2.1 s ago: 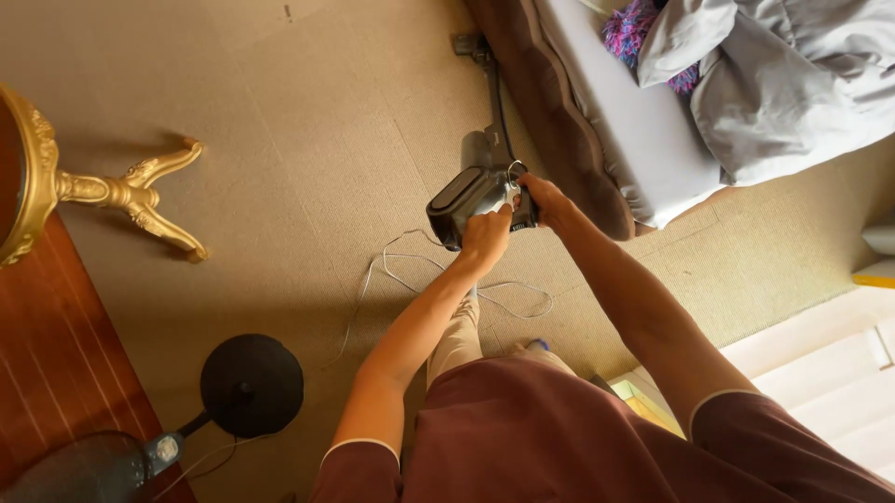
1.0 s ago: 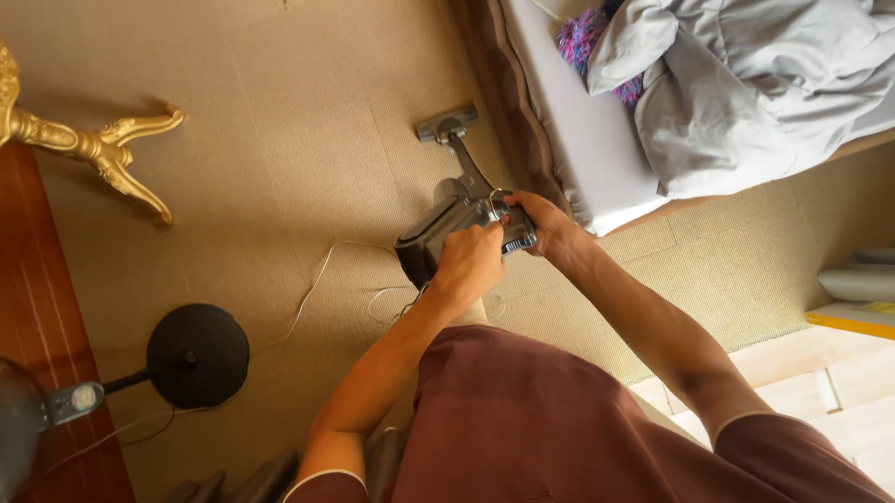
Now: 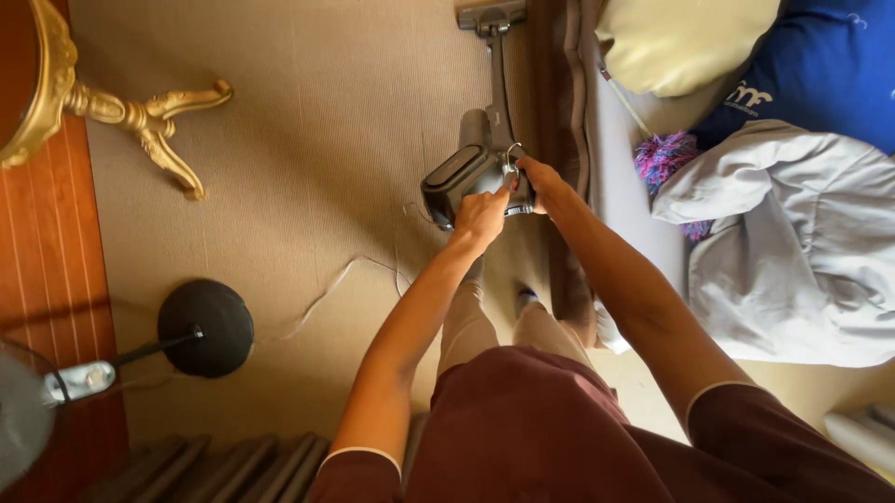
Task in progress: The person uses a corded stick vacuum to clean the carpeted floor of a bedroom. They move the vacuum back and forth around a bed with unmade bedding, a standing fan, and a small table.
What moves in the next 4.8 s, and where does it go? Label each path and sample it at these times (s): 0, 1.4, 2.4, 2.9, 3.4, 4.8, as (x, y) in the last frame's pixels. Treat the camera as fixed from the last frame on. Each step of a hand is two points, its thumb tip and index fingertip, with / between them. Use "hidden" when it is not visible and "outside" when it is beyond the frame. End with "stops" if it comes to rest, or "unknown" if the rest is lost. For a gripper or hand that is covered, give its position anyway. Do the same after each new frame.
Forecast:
gray corded stick vacuum: (480, 168) (463, 221) (470, 214) (510, 287) (433, 158) (424, 238)
left hand: (496, 212)/(499, 206) (496, 265)/(491, 255) (510, 255)/(500, 240) (566, 323)/(548, 304) (482, 193)/(472, 180) (477, 259)/(465, 249)
right hand: (516, 163)/(519, 173) (499, 203)/(503, 212) (502, 191)/(506, 191) (539, 246)/(546, 247) (465, 133)/(470, 141) (452, 188)/(458, 195)

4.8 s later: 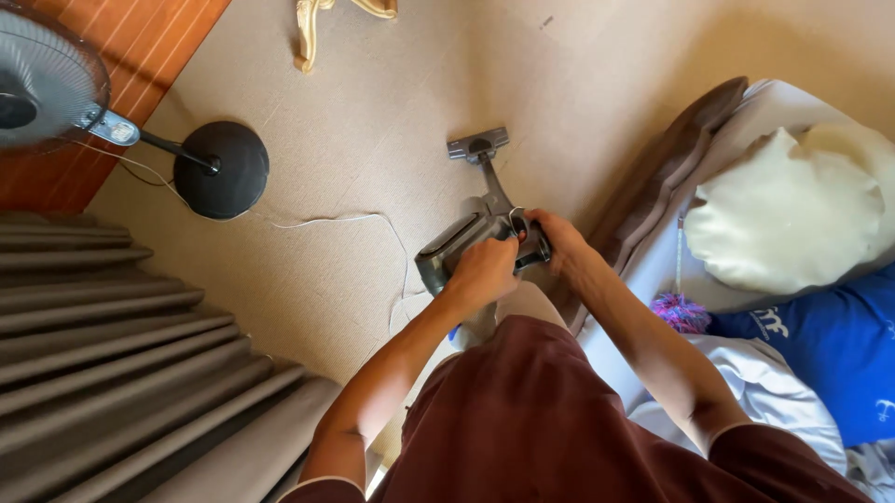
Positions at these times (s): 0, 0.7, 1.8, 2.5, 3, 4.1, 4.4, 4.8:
gray corded stick vacuum: (480, 228) (468, 72) (449, 154) (458, 27) (477, 33) (477, 38) (478, 27) (482, 90)
left hand: (510, 273)/(506, 259) (487, 119)/(487, 105) (465, 203)/(469, 196) (475, 69)/(477, 56) (495, 78)/(496, 68) (493, 80)/(495, 71) (497, 68)/(496, 57) (508, 131)/(504, 118)
right hand: (528, 209)/(527, 219) (505, 70)/(507, 82) (508, 163)/(505, 175) (497, 24)/(498, 38) (517, 33)/(518, 49) (524, 43)/(519, 53) (509, 24)/(508, 36) (511, 87)/(512, 101)

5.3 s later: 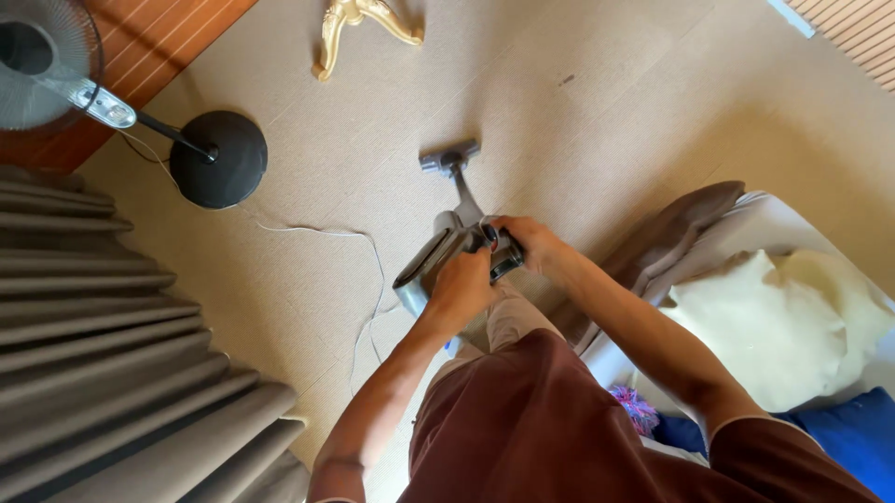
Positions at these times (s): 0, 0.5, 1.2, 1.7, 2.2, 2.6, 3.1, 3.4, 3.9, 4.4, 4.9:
gray corded stick vacuum: (457, 242) (442, 173) (408, 105) (407, 163) (378, 212) (320, 146) (254, 75) (231, 61) (209, 28) (221, 27) (221, 15)
left hand: (494, 284)/(485, 267) (479, 201)/(471, 194) (445, 136)/(436, 128) (452, 192)/(441, 182) (430, 228)/(418, 220) (365, 167)/(357, 160) (291, 106)/(294, 97) (264, 97)/(266, 89) (237, 50)/(234, 45) (250, 47)/(249, 40) (248, 25)/(250, 19)
right hand: (496, 219)/(490, 227) (466, 158)/(472, 162) (433, 90)/(436, 96) (434, 140)/(441, 147) (407, 176)/(414, 180) (348, 119)/(356, 126) (297, 60)/(301, 70) (275, 53)/(282, 63) (244, 19)/(252, 30) (258, 12)/(265, 23) outside/(275, 7)

